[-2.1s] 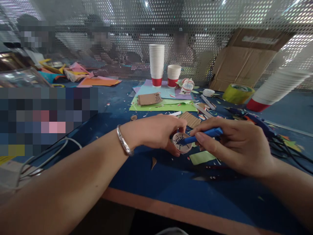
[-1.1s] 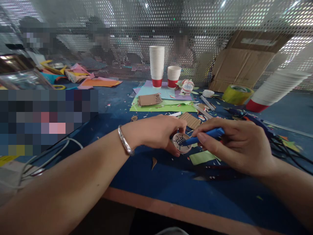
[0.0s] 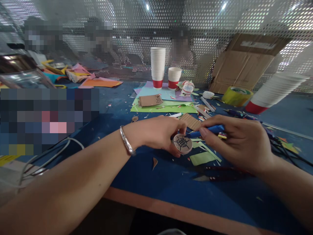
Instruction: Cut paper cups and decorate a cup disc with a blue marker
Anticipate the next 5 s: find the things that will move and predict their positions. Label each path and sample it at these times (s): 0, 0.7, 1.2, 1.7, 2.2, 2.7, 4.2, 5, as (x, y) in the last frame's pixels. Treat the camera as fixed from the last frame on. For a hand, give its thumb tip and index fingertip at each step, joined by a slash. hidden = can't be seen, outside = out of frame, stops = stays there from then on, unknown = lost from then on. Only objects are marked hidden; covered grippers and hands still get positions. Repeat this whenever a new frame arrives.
blue marker: (205, 132) (206, 132) (207, 134) (208, 135) (209, 135) (209, 135) (212, 138) (212, 139)
left hand: (180, 156)/(182, 137) (180, 156)/(182, 137) (179, 156)/(183, 137) (180, 156)/(182, 137) (180, 156)/(183, 137) (181, 157)/(181, 138) (178, 151)/(193, 139) (179, 151)/(199, 138)
right hand: (203, 130)/(198, 131) (203, 130)/(200, 131) (205, 131)/(203, 134) (204, 131)/(202, 133) (207, 131)/(204, 135) (205, 131)/(205, 137) (209, 135)/(210, 140) (208, 135)/(206, 138)

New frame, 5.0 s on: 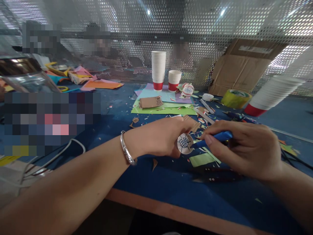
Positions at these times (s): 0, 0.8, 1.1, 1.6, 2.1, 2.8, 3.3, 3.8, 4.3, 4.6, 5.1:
blue marker: (211, 140) (213, 139) (213, 139) (208, 142) (207, 143) (207, 143) (206, 145) (209, 145) (209, 143) (212, 143) (207, 144)
right hand: (207, 136)/(205, 140) (210, 133)/(208, 138) (210, 134)/(209, 140) (205, 138)/(203, 142) (204, 138)/(202, 144) (203, 140)/(202, 143) (202, 141)/(200, 144) (203, 141)/(204, 145) (205, 139)/(206, 145) (207, 139)/(207, 144) (204, 140)/(206, 146)

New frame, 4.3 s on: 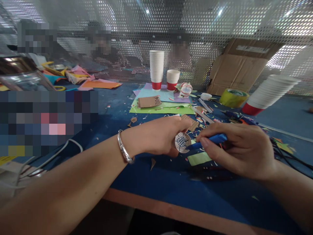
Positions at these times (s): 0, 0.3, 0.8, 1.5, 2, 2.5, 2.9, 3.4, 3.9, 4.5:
blue marker: (206, 142) (208, 142) (204, 143) (204, 144) (204, 144) (212, 139) (224, 123) (231, 116) (225, 119) (232, 116)
clear marker cap: hidden hidden hidden hidden hidden hidden hidden (149, 130) (149, 129) (182, 116)
left hand: (176, 152)/(191, 139) (177, 152)/(191, 140) (177, 152)/(192, 139) (176, 151)/(192, 139) (178, 151)/(194, 140) (178, 151)/(193, 138) (174, 149)/(181, 131) (159, 122)/(161, 123) (153, 128)/(151, 124) (182, 120)/(187, 110)
right hand: (202, 138)/(203, 143) (204, 137)/(204, 143) (201, 139)/(203, 145) (199, 139)/(199, 144) (200, 140)/(199, 146) (208, 136)/(204, 138) (220, 118)/(217, 121) (228, 110)/(225, 113) (223, 114)/(221, 117) (228, 110)/(227, 115)

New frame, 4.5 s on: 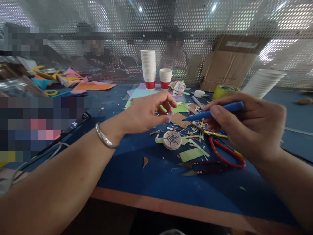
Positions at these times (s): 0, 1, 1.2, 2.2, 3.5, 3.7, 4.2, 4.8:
decorated paper cup disc with green tabs: (172, 140) (172, 140) (172, 140) (172, 140) (178, 120) (179, 119) (182, 102) (183, 101)
blue marker: (214, 112) (207, 110) (206, 110) (168, 123) hidden hidden (169, 122) (169, 122)
clear marker cap: (170, 114) (180, 119) (182, 118) (154, 127) hidden hidden hidden hidden
left hand: (170, 118)/(175, 109) (182, 125)/(184, 118) (184, 125)/(187, 118) (160, 125)/(157, 126) (174, 130)/(186, 112) (179, 134)/(189, 110) (180, 108)/(174, 94) (181, 108)/(173, 94)
right hand: (210, 107)/(210, 112) (207, 108)/(206, 116) (208, 104)/(208, 116) (199, 117)/(202, 123) (186, 121)/(189, 128) (185, 123)/(188, 128) (188, 118)/(193, 127) (188, 123)/(192, 128)

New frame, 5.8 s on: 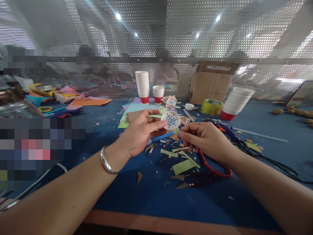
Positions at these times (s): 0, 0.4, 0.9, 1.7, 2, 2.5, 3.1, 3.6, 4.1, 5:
decorated paper cup disc with green tabs: (171, 120) (173, 122) (169, 122) (171, 127) (172, 129) (184, 116) (174, 125) (177, 130) (177, 136) (173, 130)
left hand: (168, 122)/(162, 113) (169, 124)/(163, 116) (172, 128)/(165, 117) (180, 134)/(173, 126) (182, 137)/(175, 132) (173, 125)/(164, 120) (176, 127)/(173, 118) (177, 135)/(180, 127) (183, 145)/(179, 134) (174, 121)/(179, 128)
right hand: (178, 136)/(181, 141) (177, 136)/(182, 142) (177, 134)/(182, 140) (178, 137)/(178, 123) (179, 140)/(174, 125) (181, 123)/(185, 113) (176, 136)/(174, 120) (186, 131)/(182, 124) (183, 135)/(180, 130) (183, 133)/(182, 125)

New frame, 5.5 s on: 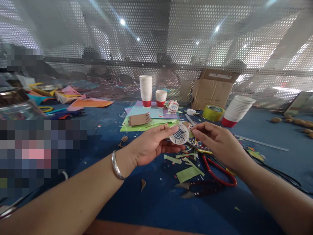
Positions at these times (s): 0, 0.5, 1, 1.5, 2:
decorated paper cup disc with green tabs: (179, 134) (178, 131) (173, 125) (181, 129) (194, 108)
left hand: (179, 127)/(184, 132) (184, 135)/(181, 129) (179, 129)/(173, 125) (185, 132)/(180, 129) (172, 122)/(164, 120)
right hand: (192, 131)/(191, 134) (192, 131)/(194, 139) (196, 131)/(196, 131) (188, 141)/(184, 141) (196, 109)/(197, 112)

